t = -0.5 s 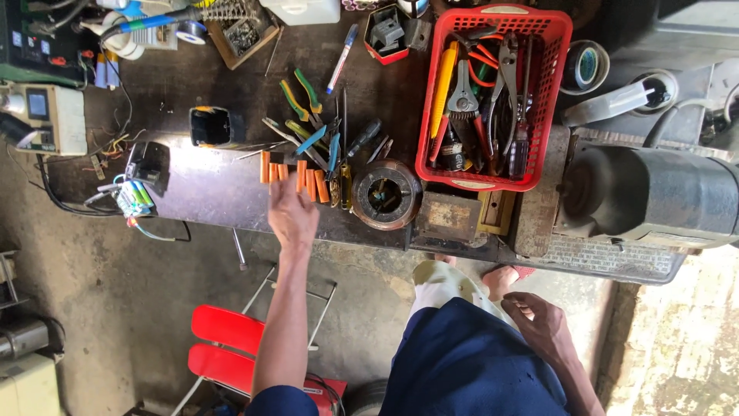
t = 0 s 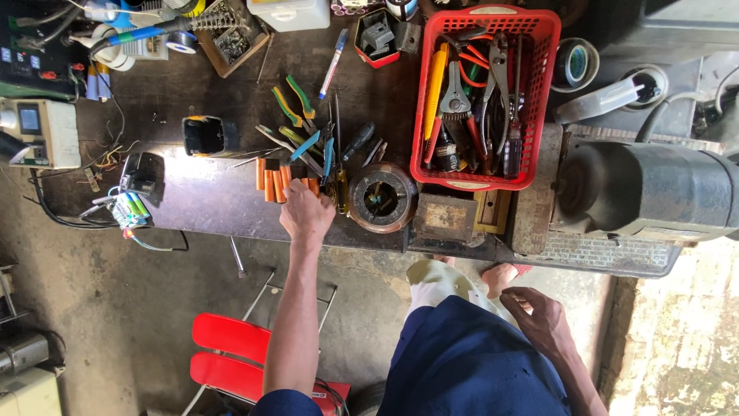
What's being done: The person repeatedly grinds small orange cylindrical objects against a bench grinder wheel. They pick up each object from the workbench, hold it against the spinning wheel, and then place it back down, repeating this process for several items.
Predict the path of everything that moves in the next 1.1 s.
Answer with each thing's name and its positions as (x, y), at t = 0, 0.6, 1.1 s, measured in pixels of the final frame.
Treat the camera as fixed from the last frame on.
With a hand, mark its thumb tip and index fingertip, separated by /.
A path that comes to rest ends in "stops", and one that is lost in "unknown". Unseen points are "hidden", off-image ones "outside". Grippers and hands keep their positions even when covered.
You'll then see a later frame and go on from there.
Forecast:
orange cylindrical battery cell: (305, 187) (409, 275) (564, 305)
orange cylindrical battery cell: (314, 188) (422, 268) (573, 306)
left hand: (321, 197)/(300, 189) (406, 277)/(414, 261) (569, 309)/(569, 287)
right hand: (503, 299)/(503, 293) (488, 305)/(485, 288) (549, 313)/(561, 287)

